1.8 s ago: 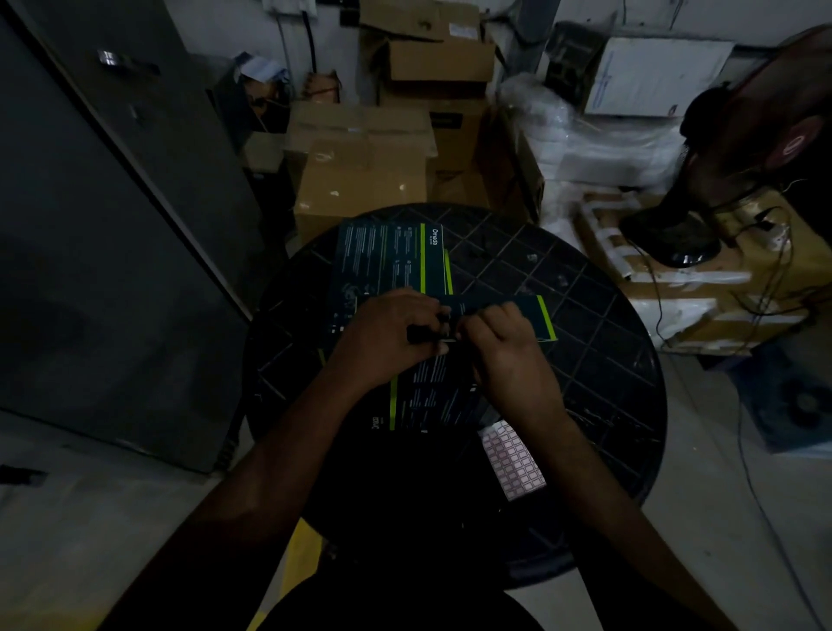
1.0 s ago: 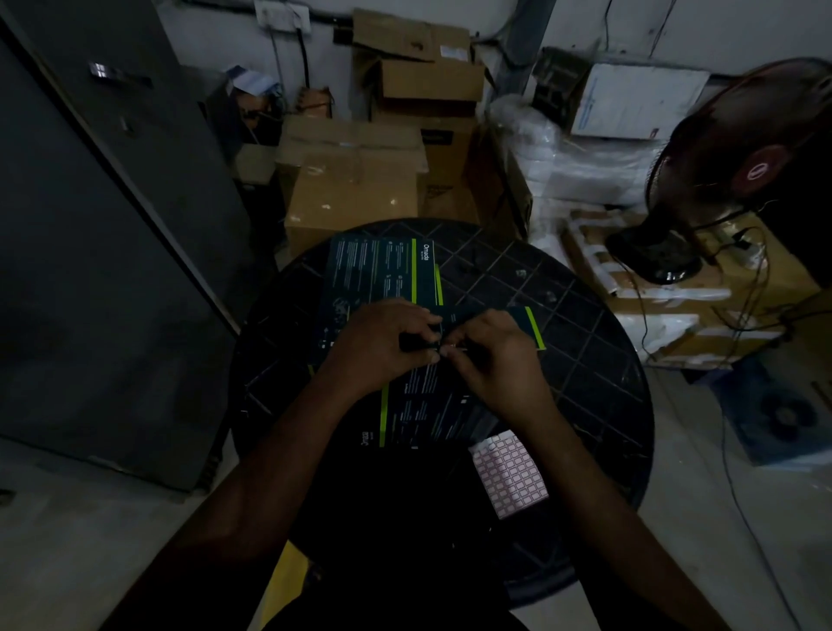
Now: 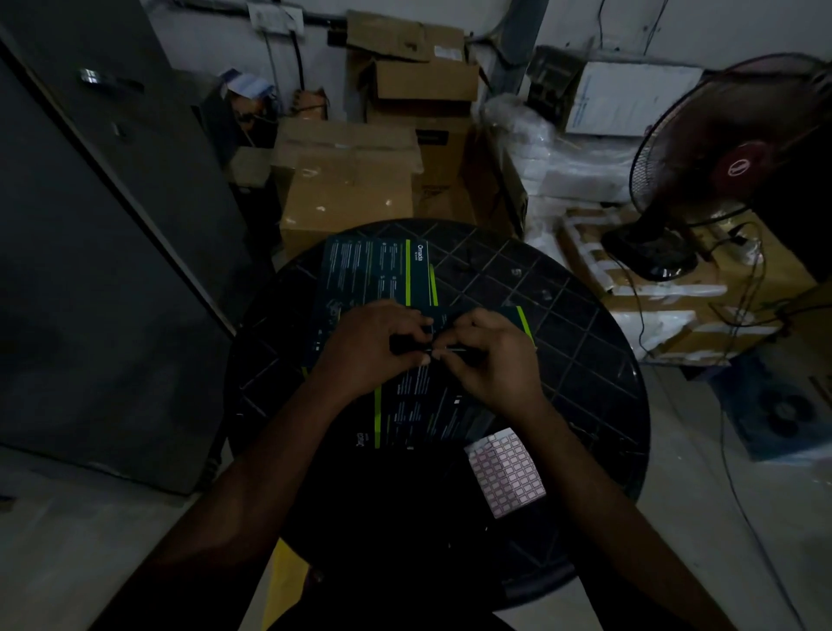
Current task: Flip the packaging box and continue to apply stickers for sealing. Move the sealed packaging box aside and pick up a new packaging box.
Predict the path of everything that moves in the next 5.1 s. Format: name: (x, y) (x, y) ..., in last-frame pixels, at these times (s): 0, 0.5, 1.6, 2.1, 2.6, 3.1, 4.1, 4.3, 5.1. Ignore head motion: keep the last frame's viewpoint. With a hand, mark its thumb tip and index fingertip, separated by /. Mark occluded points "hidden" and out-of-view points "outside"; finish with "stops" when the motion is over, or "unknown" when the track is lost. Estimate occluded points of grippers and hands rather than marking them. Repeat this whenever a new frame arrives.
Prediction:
dark teal Omada PoE switch box: (426, 380) (437, 385) (440, 374) (441, 386) (511, 362) (488, 347) (564, 312) (553, 318) (545, 322)
dark teal Omada AC1350 box: (374, 280) (374, 280) (374, 280) (374, 280) (374, 280) (374, 280) (374, 280) (374, 280) (386, 299)
small red-bordered sticker: (441, 352) (442, 358) (440, 351) (440, 363) (510, 384) (488, 444) hidden hidden hidden
left hand: (431, 361)/(430, 344) (428, 366)/(425, 357) (349, 349)/(368, 341) (354, 316)/(360, 326) (377, 305)/(398, 323) (397, 345)/(391, 302) (543, 356)/(522, 304) (534, 353)/(513, 312) (434, 359)/(438, 339)
right hand: (437, 352)/(434, 345) (455, 366)/(466, 358) (538, 339)/(515, 324) (534, 360)/(517, 337) (636, 294)/(594, 315) (596, 378)/(565, 331) (581, 345)/(588, 302) (570, 344)/(573, 311) (479, 376)/(481, 352)

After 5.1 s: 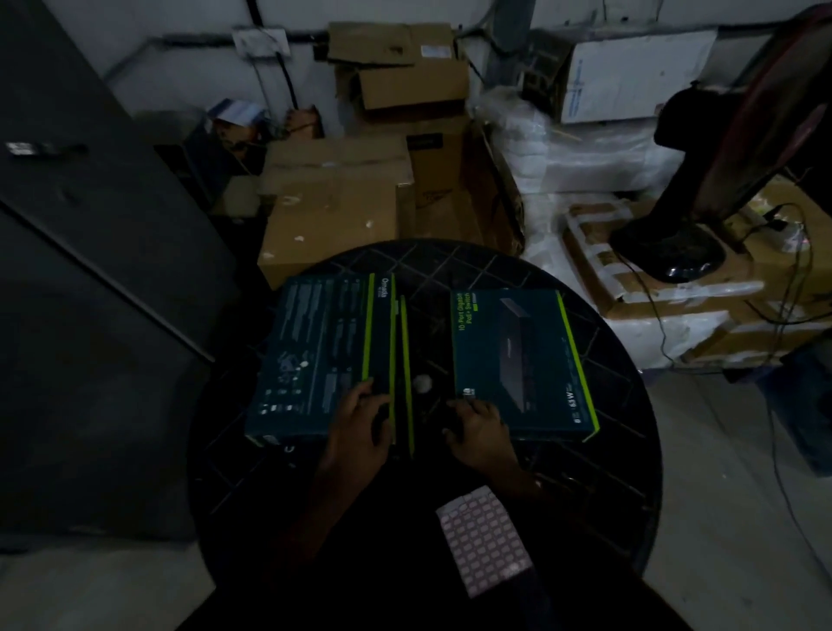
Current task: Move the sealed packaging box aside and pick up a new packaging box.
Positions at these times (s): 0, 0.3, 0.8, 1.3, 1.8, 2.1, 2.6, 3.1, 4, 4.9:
dark teal Omada AC1350 box: (325, 358) (310, 357) (251, 374) (212, 524) (246, 569) (254, 597) outside outside (238, 508) (277, 491)
left hand: (385, 420)/(389, 397) (286, 442)/(280, 412) (255, 420)/(237, 347) (234, 434)/(188, 364) (237, 530)/(231, 442) (254, 567)/(270, 476) (331, 509)/(354, 443) (320, 504)/(337, 449) (258, 435)/(261, 414) (220, 432)/(215, 420)
right hand: (446, 429)/(450, 399) (376, 419)/(389, 386) (338, 416)/(348, 347) (323, 473)/(368, 389) (354, 501)/(368, 404) (379, 477)/(404, 403) (251, 558)/(395, 420) (361, 608)/(315, 522) (276, 440)/(273, 423) (404, 421)/(407, 413)

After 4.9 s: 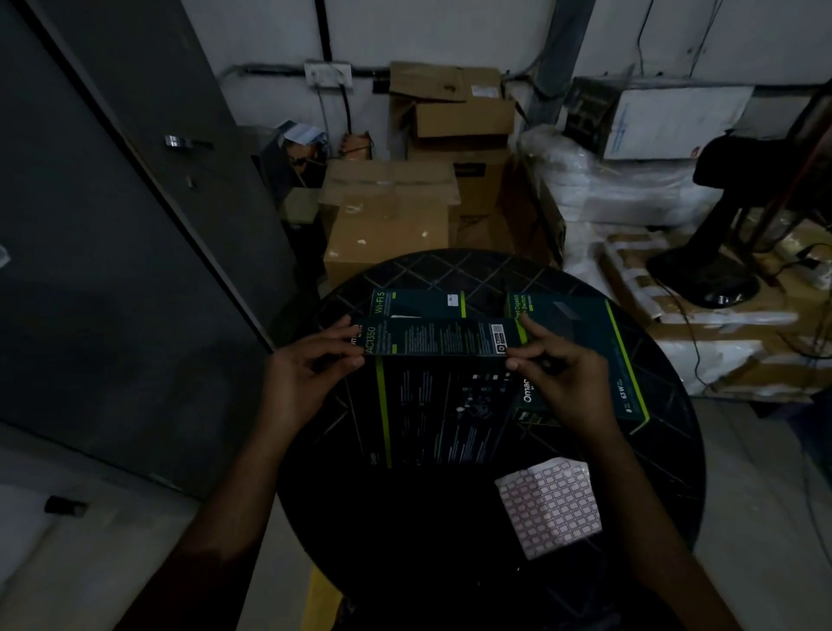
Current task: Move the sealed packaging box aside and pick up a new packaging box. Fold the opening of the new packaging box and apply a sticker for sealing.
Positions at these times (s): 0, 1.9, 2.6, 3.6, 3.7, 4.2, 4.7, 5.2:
dark teal Omada AC1350 box: (435, 388) (448, 375) (446, 352) (446, 353) (442, 353) (441, 358) (446, 373) (444, 385)
sheet of red-bordered stickers: (551, 506) (548, 503) (519, 444) (429, 461) (432, 472) (435, 457) (477, 451) (518, 515)
small red-bordered sticker: hidden hidden hidden hidden hidden hidden (546, 372) (530, 383)
left hand: (359, 361)/(362, 347) (438, 386)/(440, 331) (469, 356)/(472, 369) (456, 384)/(458, 389) (454, 386)/(458, 390) (453, 385)/(455, 389) (447, 361)/(455, 353) (442, 387)/(456, 357)
right hand: (508, 367)/(511, 360) (563, 479)/(583, 469) (532, 400)/(533, 366) (470, 391)/(470, 382) (474, 393)/(474, 383) (485, 378)/(476, 381) (512, 407)/(548, 374) (551, 498)/(581, 474)

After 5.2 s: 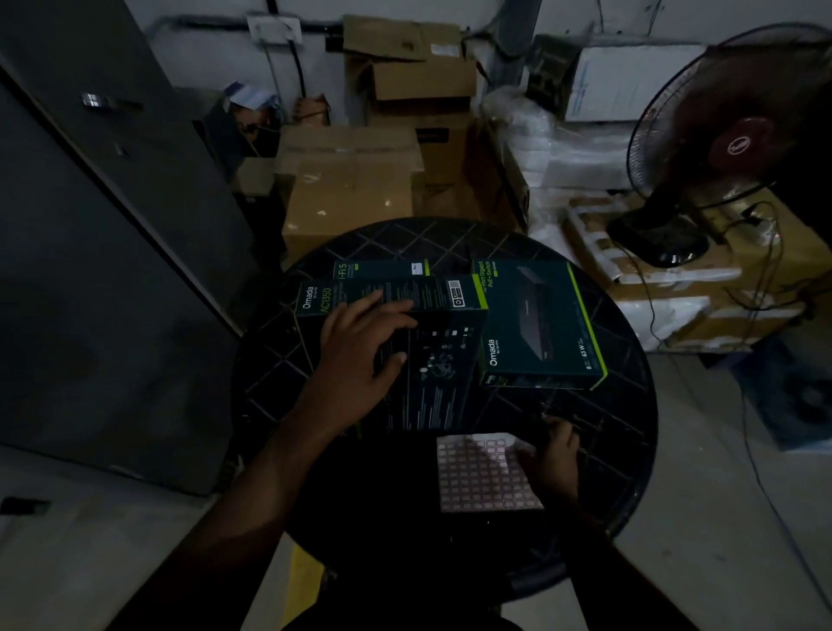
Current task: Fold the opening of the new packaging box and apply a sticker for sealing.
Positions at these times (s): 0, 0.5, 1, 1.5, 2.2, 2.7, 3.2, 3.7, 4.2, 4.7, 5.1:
dark teal Omada AC1350 box: (406, 351) (404, 351) (394, 357) (390, 356) (388, 356) (389, 358) (393, 359) (393, 359) (394, 360) stops
sheet of red-bordered stickers: (486, 472) (470, 492) stops
small red-bordered sticker: (490, 344) (477, 354) (405, 314) hidden hidden hidden hidden (403, 314) stops
left hand: (403, 354)/(416, 322) (371, 330)/(395, 311) (368, 329)/(394, 312) (363, 331)/(388, 304) (360, 337)/(388, 301) (365, 326)/(388, 309) (377, 327)/(390, 312) (376, 330)/(389, 316) (375, 330)/(388, 316) (391, 338)/(395, 321) (372, 324)/(374, 311)
right hand: (517, 454)/(545, 429) (488, 366)/(486, 365) (430, 309)/(414, 317) (405, 308)/(394, 256) (386, 302)/(369, 263) (401, 305)/(386, 243) (414, 321)/(409, 308) (408, 317)/(415, 299) (418, 316)/(404, 312) (419, 328)/(416, 316) (450, 327)/(456, 321)

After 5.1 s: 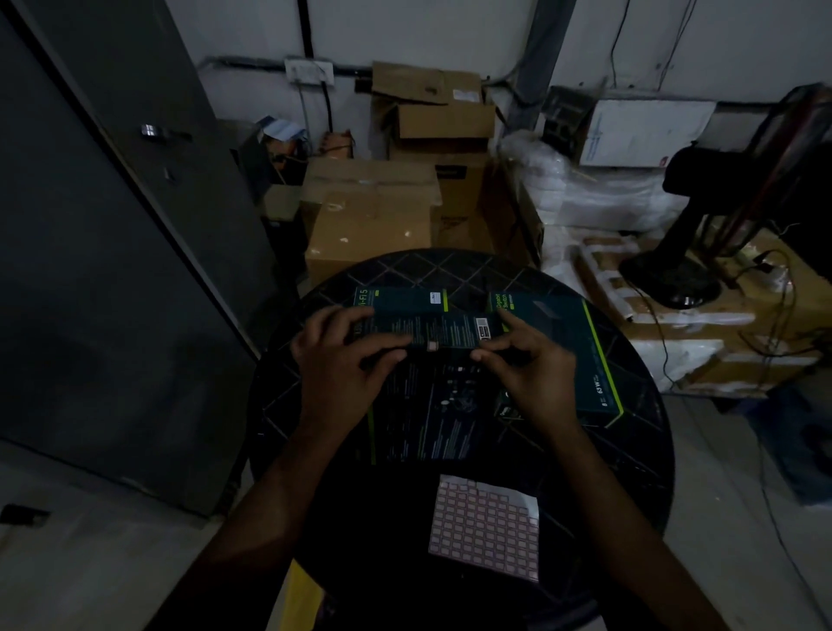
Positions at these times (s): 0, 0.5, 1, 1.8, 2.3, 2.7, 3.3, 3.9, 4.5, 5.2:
dark teal Omada AC1350 box: (426, 384) (425, 387) (400, 376) (430, 394) (408, 394) (453, 373) (431, 384) (435, 383) (447, 379) (449, 372)
sheet of red-bordered stickers: (485, 527) (485, 527) (485, 527) (485, 527) (485, 527) (485, 527) (485, 527) (485, 527) (485, 527) (478, 509)
left hand: (402, 350)/(403, 337) (344, 364)/(349, 347) (393, 371)/(378, 302) (369, 401)/(371, 340) (451, 386)/(466, 304) (410, 366)/(396, 291) (386, 376)/(392, 330) (407, 389)/(426, 341) (455, 412)/(464, 342) (463, 421)/(454, 408)
right hand: (476, 356)/(482, 350) (499, 365)/(502, 354) (450, 392)/(458, 335) (495, 416)/(489, 335) (453, 374)/(459, 329) (492, 367)/(485, 296) (451, 361)/(430, 329) (490, 358)/(499, 342) (519, 455)/(524, 428) (486, 487)/(482, 478)

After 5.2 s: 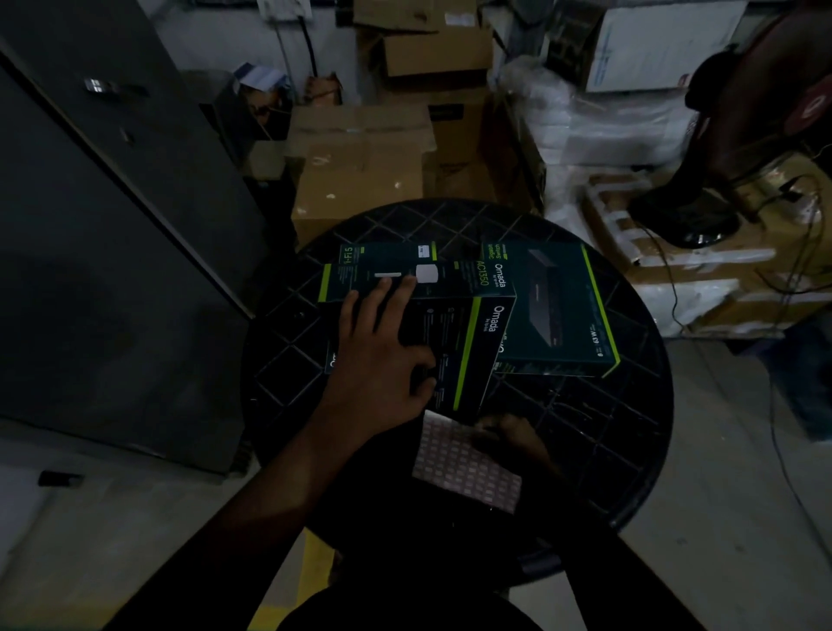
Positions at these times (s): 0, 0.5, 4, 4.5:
dark teal Omada AC1350 box: (420, 332) (419, 317) (411, 324) (419, 303)
sheet of red-bordered stickers: (465, 463) (447, 418) (348, 437) (405, 398)
left hand: (436, 382)/(427, 368) (432, 358)/(430, 358) (424, 356)/(421, 339) (419, 331)/(431, 341)
right hand: (474, 442)/(471, 433) (472, 386)/(466, 373) (385, 450)/(391, 448) (471, 347)/(472, 352)

